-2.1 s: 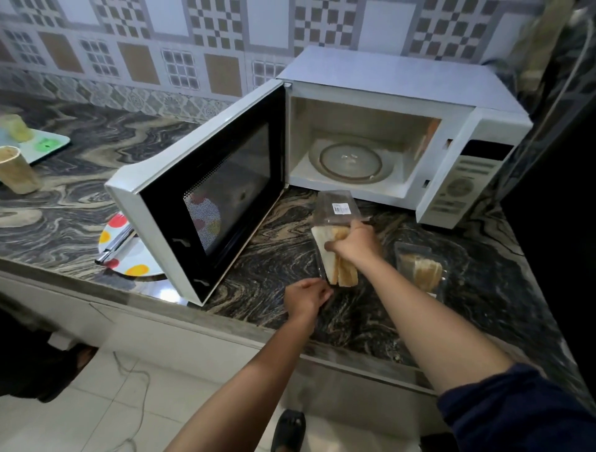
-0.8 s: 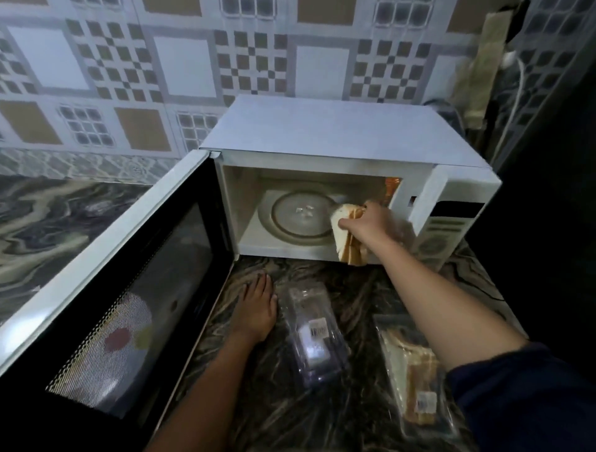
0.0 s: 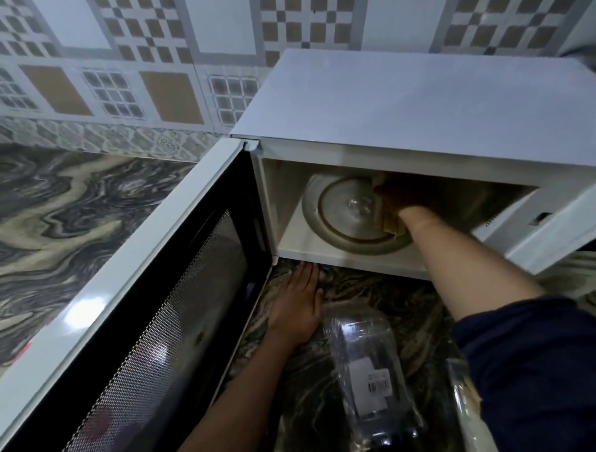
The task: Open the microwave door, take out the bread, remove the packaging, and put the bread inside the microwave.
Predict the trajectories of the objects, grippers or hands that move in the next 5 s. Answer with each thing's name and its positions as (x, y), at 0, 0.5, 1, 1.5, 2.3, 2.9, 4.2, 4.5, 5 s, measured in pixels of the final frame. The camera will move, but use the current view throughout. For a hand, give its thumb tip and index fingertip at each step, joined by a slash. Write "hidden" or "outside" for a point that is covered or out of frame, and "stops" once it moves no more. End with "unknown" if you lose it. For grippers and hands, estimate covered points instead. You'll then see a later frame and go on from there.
triangular sandwich: (472, 410) (472, 410) (472, 410) (472, 410) (472, 410) (472, 410) (480, 427) (478, 421) (487, 421)
clear plastic sandwich container: (468, 405) (468, 405) (468, 405) (468, 405) (457, 385) (464, 395) (510, 396) (511, 397) (522, 406)
left hand: (321, 289)/(314, 260) (319, 297)/(311, 274) (317, 317)/(308, 295) (320, 390)/(305, 337) outside outside outside outside outside
right hand: (375, 181)/(392, 172) (367, 200)/(400, 174) (371, 206)/(400, 173) (431, 278)/(436, 258) outside outside (490, 437)/(521, 404) (484, 429)/(496, 402) (499, 437)/(515, 417)

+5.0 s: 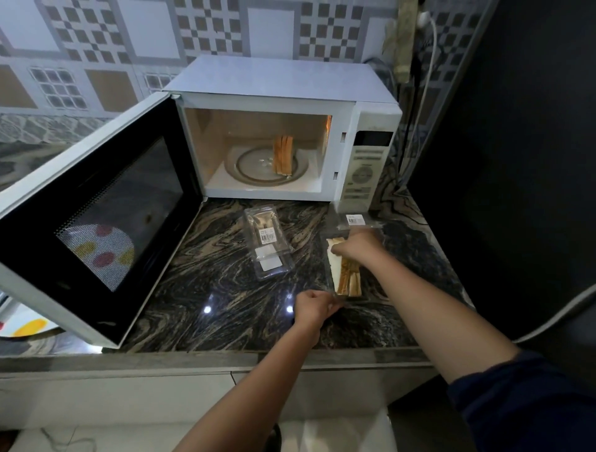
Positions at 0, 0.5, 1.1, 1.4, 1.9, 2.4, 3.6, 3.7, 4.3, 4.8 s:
triangular sandwich: (345, 269) (389, 289) (420, 253) (361, 215) (276, 172) (262, 174) (263, 156) stops
clear plastic sandwich container: (352, 244) (342, 256) (340, 262) stops
left hand: (335, 300)/(336, 298) (329, 297)/(332, 298) (299, 318)/(286, 293) (250, 301)/(239, 279) (231, 240)/(226, 224) (235, 219)/(234, 205) stops
right hand: (331, 248)/(344, 245) (379, 271)/(392, 267) (419, 233)/(430, 229) (353, 194)/(365, 192) (262, 152)/(275, 153) (251, 147)/(280, 135) (256, 160)/(258, 144) (257, 157)/(259, 137) (274, 160)/(287, 145) (273, 162)/(286, 148)

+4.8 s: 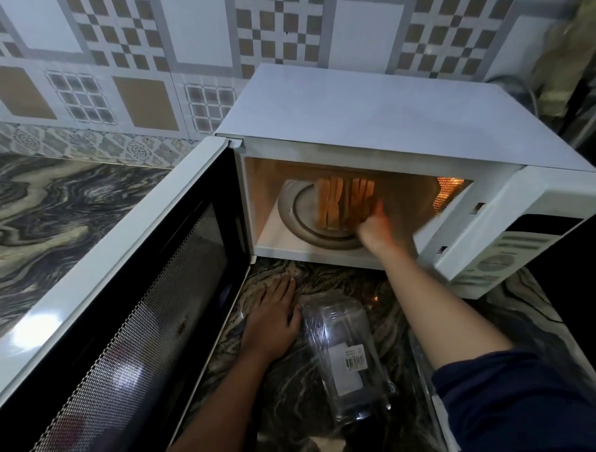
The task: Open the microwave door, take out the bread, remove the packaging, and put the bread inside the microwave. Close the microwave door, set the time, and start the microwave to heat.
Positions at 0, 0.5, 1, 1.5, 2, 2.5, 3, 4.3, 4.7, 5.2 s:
clear plastic sandwich container: (347, 359) (347, 359) (351, 380) (353, 404) (358, 407) (358, 407) (358, 407) (358, 407) (353, 395) (388, 312)
clear plastic sandwich container: (436, 401) (436, 401) (436, 401) (436, 401) (436, 401) (464, 399) (449, 398) (454, 415) (459, 414) (580, 322)
left hand: (300, 304)/(293, 272) (292, 323)/(285, 298) (334, 406)/(334, 405) outside outside outside outside (409, 439)/(316, 380) (395, 431)/(335, 380) (451, 354)/(358, 288)
right hand: (347, 215)/(363, 194) (362, 277)/(370, 264) (374, 415)/(378, 391) outside outside outside outside (433, 424)/(495, 376) (439, 417)/(479, 379) (533, 341)/outside

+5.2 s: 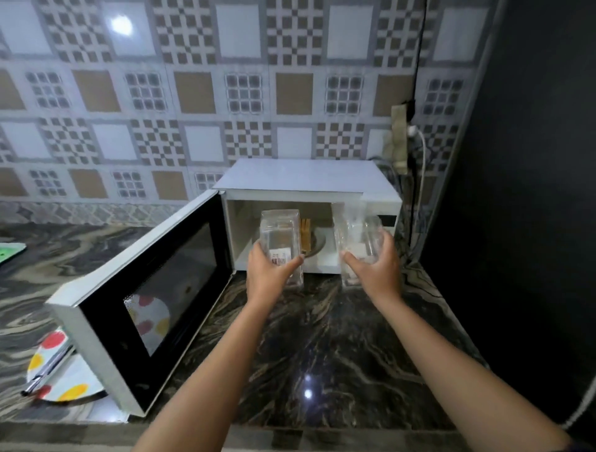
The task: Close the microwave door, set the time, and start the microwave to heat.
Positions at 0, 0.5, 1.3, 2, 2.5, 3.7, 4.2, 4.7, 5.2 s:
clear plastic sandwich container: (281, 244) (278, 158) (281, 162) stops
clear plastic sandwich container: (358, 240) (340, 161) (321, 166) stops
white microwave door with dark window: (160, 294) (160, 294) (160, 294) (160, 294) (169, 297) (276, 251) (276, 241) (276, 237) (283, 234)
left hand: (306, 256)/(273, 242) (296, 163)/(266, 152) (294, 165)/(274, 164) (224, 170)/(208, 162) (6, 290)/(48, 285) (344, 271)/(344, 276) (350, 250)/(344, 270) (349, 248)/(345, 265) (351, 243)/(345, 260)
right hand: (342, 251)/(378, 226) (322, 159)/(350, 149) (321, 171)/(336, 161) (284, 194)/(284, 185) (62, 279)/(63, 266) (350, 234)/(348, 225) (358, 213)/(373, 189) (357, 207)/(372, 200) (357, 206)/(373, 192)

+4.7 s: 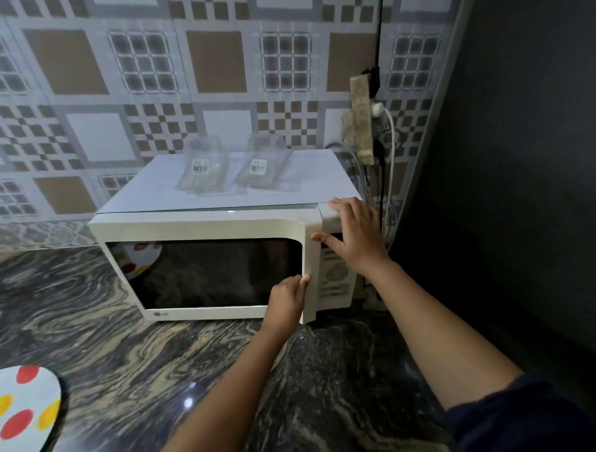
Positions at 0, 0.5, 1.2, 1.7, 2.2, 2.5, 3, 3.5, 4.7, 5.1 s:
left hand: (305, 275)/(301, 297) (307, 267)/(302, 290) (308, 268)/(306, 288) (310, 267)/(301, 289) (308, 268)/(300, 294) (307, 270)/(307, 289) (298, 342)/(285, 321) stops
right hand: (309, 229)/(330, 210) (310, 223)/(330, 199) (333, 283)/(351, 254) (331, 287)/(350, 261) (331, 273)/(346, 261) (336, 273)/(349, 262) (352, 335)/(355, 315) (354, 338)/(352, 314) (350, 335)/(351, 313) (339, 304)/(354, 296)

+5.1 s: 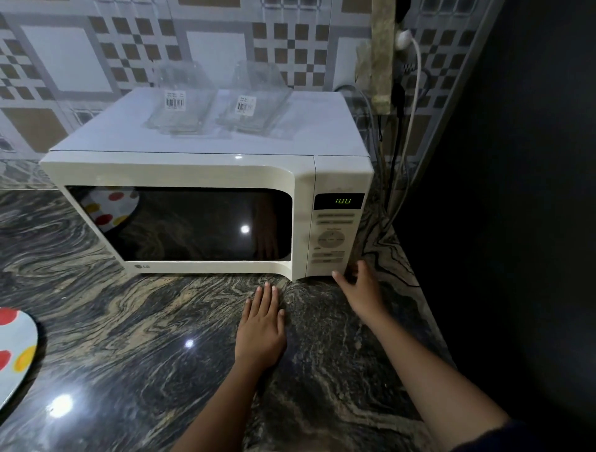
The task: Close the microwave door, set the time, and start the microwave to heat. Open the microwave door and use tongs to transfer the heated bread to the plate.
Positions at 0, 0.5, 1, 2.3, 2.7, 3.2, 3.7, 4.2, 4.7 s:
white microwave door with dark window: (186, 220) (186, 220) (190, 223) (183, 269) (152, 312) (10, 384) outside outside outside
left hand: (282, 311)/(273, 281) (281, 312)/(274, 281) (287, 269)/(279, 262) (262, 289)/(273, 297) (202, 354)/(223, 361) outside outside outside outside
right hand: (332, 272)/(350, 264) (328, 257)/(346, 250) (347, 225)/(358, 211) (299, 177)/(298, 160) (195, 309)/(177, 293) outside outside outside outside

